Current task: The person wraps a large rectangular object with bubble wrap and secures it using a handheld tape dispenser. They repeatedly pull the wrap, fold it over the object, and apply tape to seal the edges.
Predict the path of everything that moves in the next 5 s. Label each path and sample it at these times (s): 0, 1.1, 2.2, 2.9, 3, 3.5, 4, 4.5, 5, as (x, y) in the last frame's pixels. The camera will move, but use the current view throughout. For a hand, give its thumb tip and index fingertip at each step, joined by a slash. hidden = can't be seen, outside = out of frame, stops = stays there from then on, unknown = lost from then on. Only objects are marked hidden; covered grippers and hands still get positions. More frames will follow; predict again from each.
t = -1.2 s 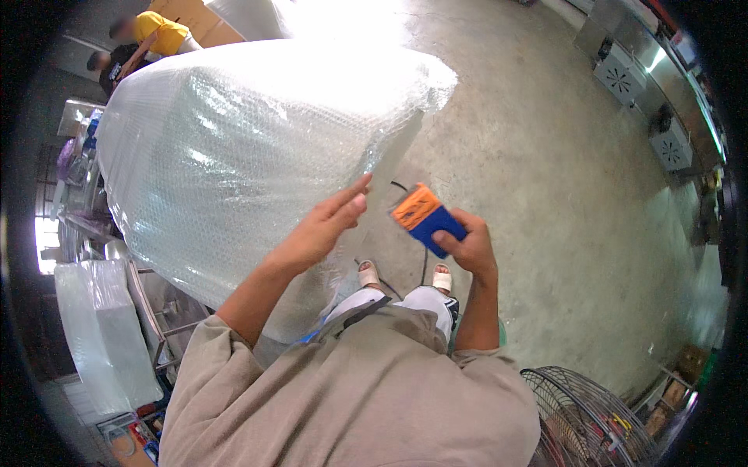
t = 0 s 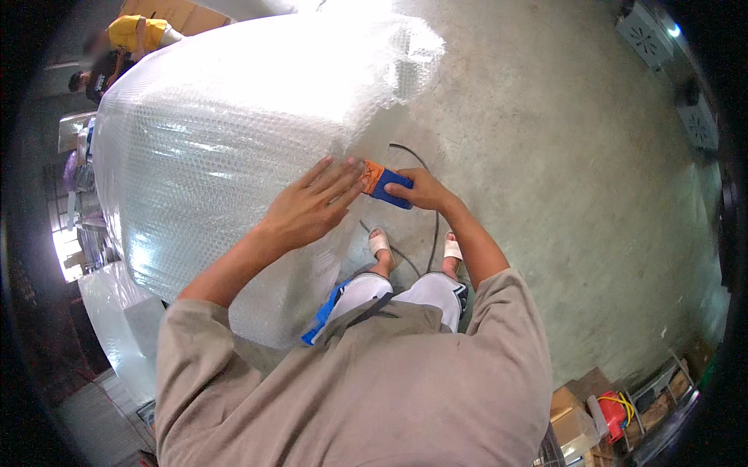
blue and orange tape dispenser: (386, 184) (386, 180) (106, 160) stops
bubble wrap sheet: (251, 146) (255, 147) (224, 162) (231, 137) (234, 133) (221, 144) (233, 149) (243, 150) (198, 180)
left hand: (338, 212)/(361, 176) (334, 213)/(350, 165) (416, 259)/(430, 222) (324, 220)/(301, 169) (322, 217)/(296, 169) (314, 207)/(294, 171) (320, 191)/(301, 170) (327, 202)/(341, 164) (358, 203)/(366, 173)
right hand: (388, 189)/(387, 181) (390, 187)/(394, 189) (122, 177)/(116, 145) (429, 80)/(397, 100) (405, 68)/(385, 94) (382, 75)/(359, 82) (368, 123)/(357, 137) (357, 164)/(346, 183) (91, 186)/(77, 143)

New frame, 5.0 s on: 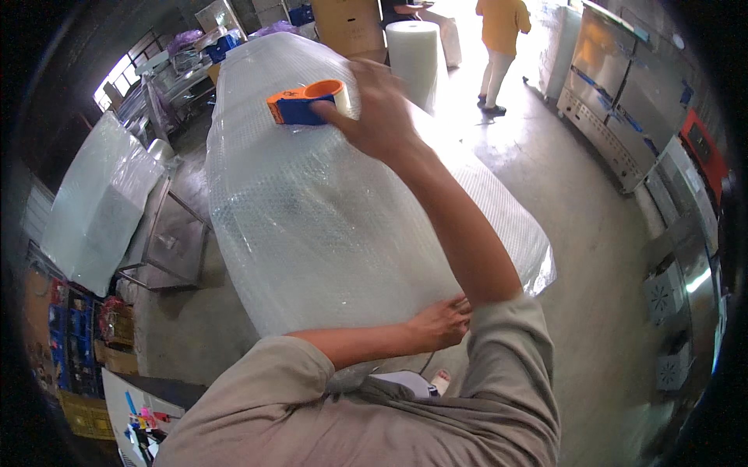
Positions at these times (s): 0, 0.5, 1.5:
blue and orange tape dispenser: (306, 105) (552, 239) (427, 348)
bubble wrap sheet: (351, 210) (388, 228) (420, 235)
left hand: (465, 333)/(477, 318) (444, 341)/(446, 325) (418, 327)/(451, 306)
right hand: (322, 110)/(356, 68) (561, 241)/(545, 236) (438, 342)/(415, 348)

